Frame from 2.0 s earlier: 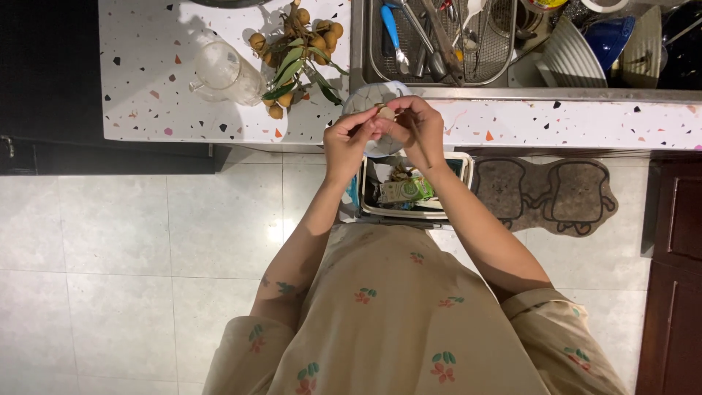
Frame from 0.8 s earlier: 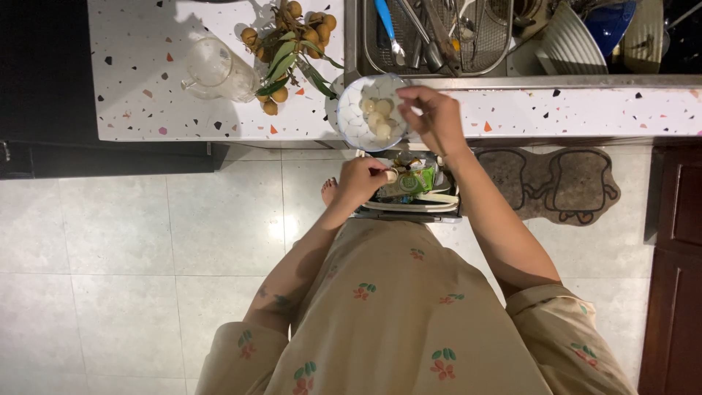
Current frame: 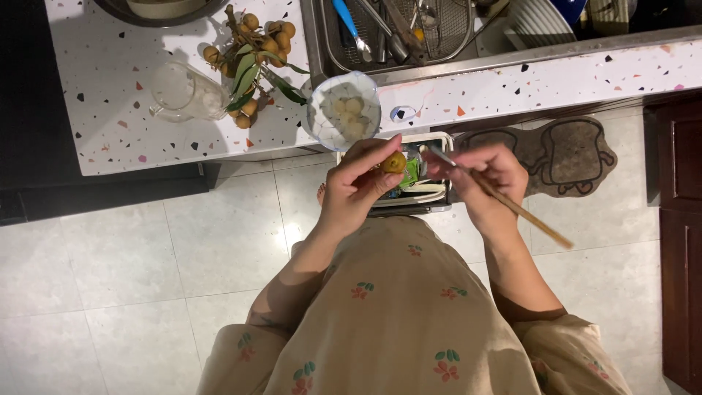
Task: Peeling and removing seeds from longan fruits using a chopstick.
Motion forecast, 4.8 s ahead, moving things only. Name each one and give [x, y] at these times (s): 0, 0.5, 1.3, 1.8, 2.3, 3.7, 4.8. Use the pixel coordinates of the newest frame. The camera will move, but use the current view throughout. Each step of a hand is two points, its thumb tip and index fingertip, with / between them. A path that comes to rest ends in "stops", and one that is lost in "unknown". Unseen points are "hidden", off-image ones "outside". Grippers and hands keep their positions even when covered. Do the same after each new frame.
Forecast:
wooden chopstick with metal tip: [501, 197] [487, 237] [490, 240] [479, 253] [466, 251] [509, 203] [460, 214]
yellow-brown longan fruit: [394, 165] [404, 179] [404, 184] [404, 187] [400, 180] [354, 130] [401, 183]
left hand: [398, 182]/[396, 142] [405, 198]/[401, 164] [408, 201]/[400, 173] [408, 201]/[399, 174] [402, 190]/[405, 165] [362, 144]/[358, 124] [406, 193]/[402, 167]
right hand: [455, 168]/[459, 161] [441, 203]/[451, 203] [444, 206]/[455, 201] [428, 212]/[443, 214] [420, 203]/[429, 206] [437, 188]/[446, 212] [412, 187]/[419, 173]

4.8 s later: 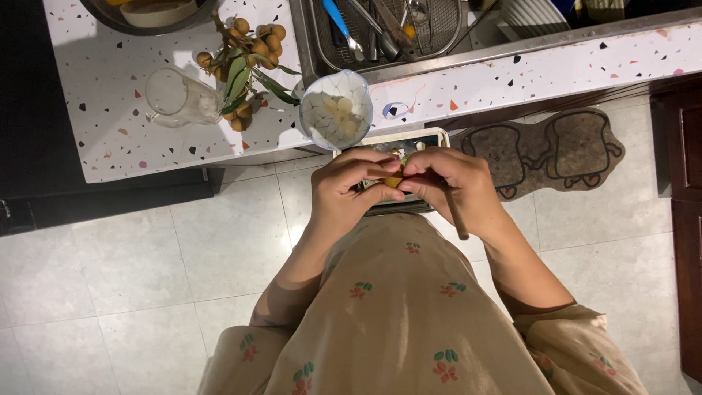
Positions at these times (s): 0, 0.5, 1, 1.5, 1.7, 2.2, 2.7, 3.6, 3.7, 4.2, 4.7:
wooden chopstick with metal tip: [453, 208] [445, 190] [472, 197] [515, 169] [550, 202] [478, 238] [474, 233] [482, 191] [485, 186] stops
yellow-brown longan fruit: [393, 180] [389, 173] [371, 155] [381, 163] [382, 169] [386, 177] [386, 172] [386, 161] [388, 161] [391, 162] [383, 150]
left hand: [399, 189]/[392, 164] [396, 183]/[388, 163] [377, 170]/[366, 146] [385, 179]/[376, 155] [386, 183]/[377, 160] [391, 193]/[378, 167] [389, 187]/[384, 163] [386, 173]/[387, 149] [388, 174]/[388, 149] [390, 172]/[393, 150] [383, 163]/[381, 138]
right hand: [405, 183]/[410, 169] [400, 179]/[408, 168] [418, 175]/[429, 168] [471, 152]/[452, 142] [523, 202]/[461, 185] [421, 200]/[440, 201] [415, 192]/[432, 200] [419, 177]/[433, 179] [422, 173]/[435, 176] [422, 177]/[434, 178] [425, 170]/[439, 170]

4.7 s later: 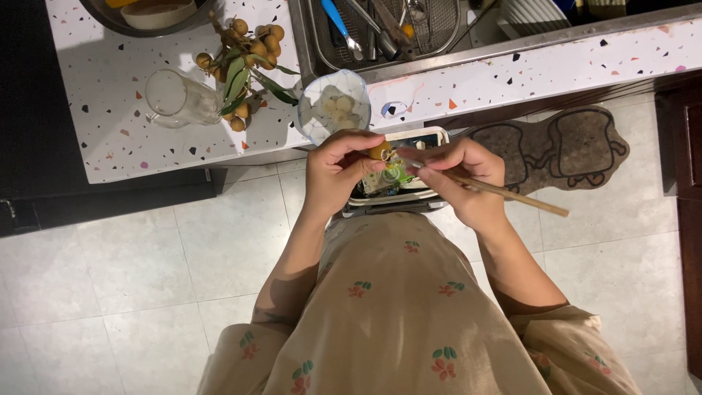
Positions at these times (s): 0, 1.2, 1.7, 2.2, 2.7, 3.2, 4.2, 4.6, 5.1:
wooden chopstick with metal tip: [487, 188] [487, 197] [476, 192] [470, 199] [448, 203] [460, 214] [466, 209] [455, 214] [450, 223]
yellow-brown longan fruit: [381, 150] [388, 159] [399, 163] [401, 164] [389, 160] [393, 163] [399, 166] [401, 166] [404, 168]
left hand: [381, 163]/[379, 139] [391, 171]/[384, 152] [404, 173]/[394, 161] [404, 172]/[395, 159] [389, 173]/[384, 147] [396, 178]/[387, 155] [388, 169]/[393, 149] [394, 172]/[396, 152] [391, 170]/[397, 154]
right hand: [423, 170]/[437, 170] [429, 171]/[440, 169] [414, 168]/[409, 162] [414, 161]/[413, 162] [409, 179]/[403, 153] [409, 166]/[409, 155] [416, 170]/[409, 153] [413, 165]/[413, 157] [419, 160]/[423, 163]

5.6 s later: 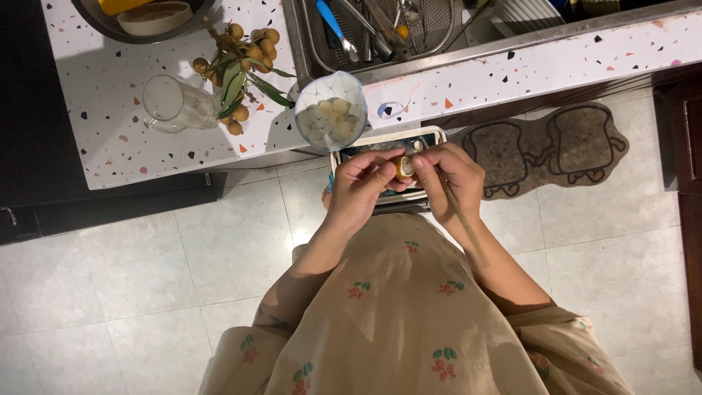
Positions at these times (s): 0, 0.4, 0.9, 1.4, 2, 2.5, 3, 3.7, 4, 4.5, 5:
wooden chopstick with metal tip: [457, 214] [450, 217] [456, 214] [460, 214] [448, 225] [456, 226] [442, 202] [490, 225] [482, 228] [474, 229] [460, 228]
yellow-brown longan fruit: [404, 167] [403, 160] [402, 160] [404, 163] [405, 162] [400, 162] [380, 163] [394, 177] [396, 178] [397, 173] [396, 166]
left hand: [389, 167]/[399, 151] [401, 173]/[400, 145] [401, 174]/[399, 144] [396, 170]/[403, 143] [388, 166]/[394, 143] [397, 176]/[393, 148] [368, 171]/[380, 145] [384, 190]/[392, 160] [389, 191]/[396, 161] [391, 186]/[394, 158] [391, 173]/[397, 152]
right hand: [416, 159]/[417, 161] [417, 155]/[424, 159] [418, 158]/[416, 160] [414, 165]/[412, 157] [419, 162]/[425, 162] [417, 168]/[419, 162] [407, 173]/[411, 153] [436, 190]/[450, 198] [434, 193]/[452, 201] [422, 187]/[447, 204] [412, 190]/[436, 201]

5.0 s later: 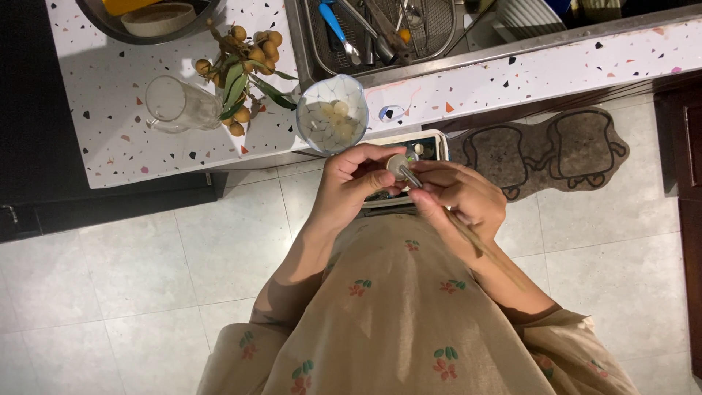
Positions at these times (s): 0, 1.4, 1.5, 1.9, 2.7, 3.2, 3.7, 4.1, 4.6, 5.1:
wooden chopstick with metal tip: [461, 228] [475, 207] [472, 208] [463, 219] [467, 207] [476, 191] [477, 186] [480, 191] [474, 192] [479, 175]
yellow-brown longan fruit: [397, 166] [396, 165] [397, 165] [394, 168] [396, 160] [399, 159] [398, 148] [402, 156] [399, 159] [400, 151]
left hand: [391, 173]/[398, 152] [384, 166]/[401, 147] [385, 166]/[400, 148] [387, 168]/[399, 152] [387, 157]/[399, 143] [389, 150]/[402, 149] [395, 155]/[407, 135] [398, 157]/[412, 143] [394, 159]/[407, 148] [399, 165]/[410, 139]
right hand: [412, 190]/[437, 201] [433, 179]/[447, 188] [429, 180]/[444, 190] [410, 189]/[424, 192] [412, 184]/[429, 184] [416, 177]/[432, 175] [424, 165]/[436, 166] [424, 177]/[434, 173] [417, 178]/[430, 175] [424, 160]/[437, 161]

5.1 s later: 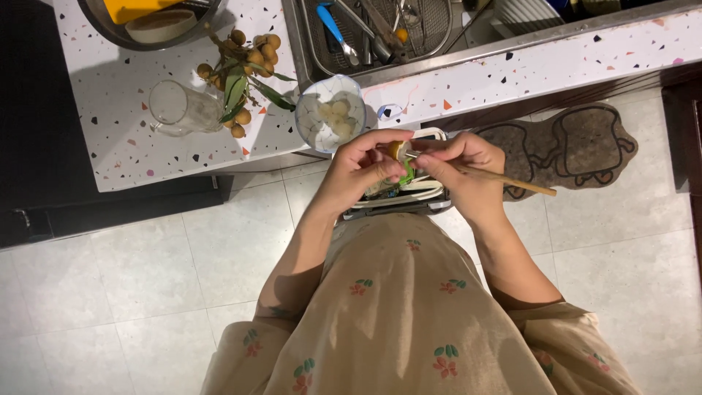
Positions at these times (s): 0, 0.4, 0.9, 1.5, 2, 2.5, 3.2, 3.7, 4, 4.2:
wooden chopstick with metal tip: [479, 173] [460, 197] [469, 184] [467, 178] [470, 173] [473, 175] [469, 183] [463, 183] [472, 173] [487, 168]
yellow-brown longan fruit: [400, 150] [393, 153] [393, 159] [388, 166] [390, 173] [390, 178] [390, 176] [387, 178] [382, 177] [362, 164]
left hand: [398, 163]/[409, 138] [388, 156]/[401, 139] [390, 164]/[402, 148] [387, 170]/[398, 156] [388, 181]/[400, 157] [384, 183]/[400, 166] [387, 182]/[399, 164] [388, 187]/[396, 170] [379, 185]/[384, 166] [363, 177]/[370, 154]
right hand: [425, 159]/[437, 160] [408, 172]/[421, 171] [411, 171]/[424, 170] [415, 171]/[426, 170] [416, 170]/[428, 171] [421, 177]/[433, 174] [417, 181]/[431, 179] [415, 180]/[428, 180] [423, 175]/[438, 175] [440, 160]/[458, 162]

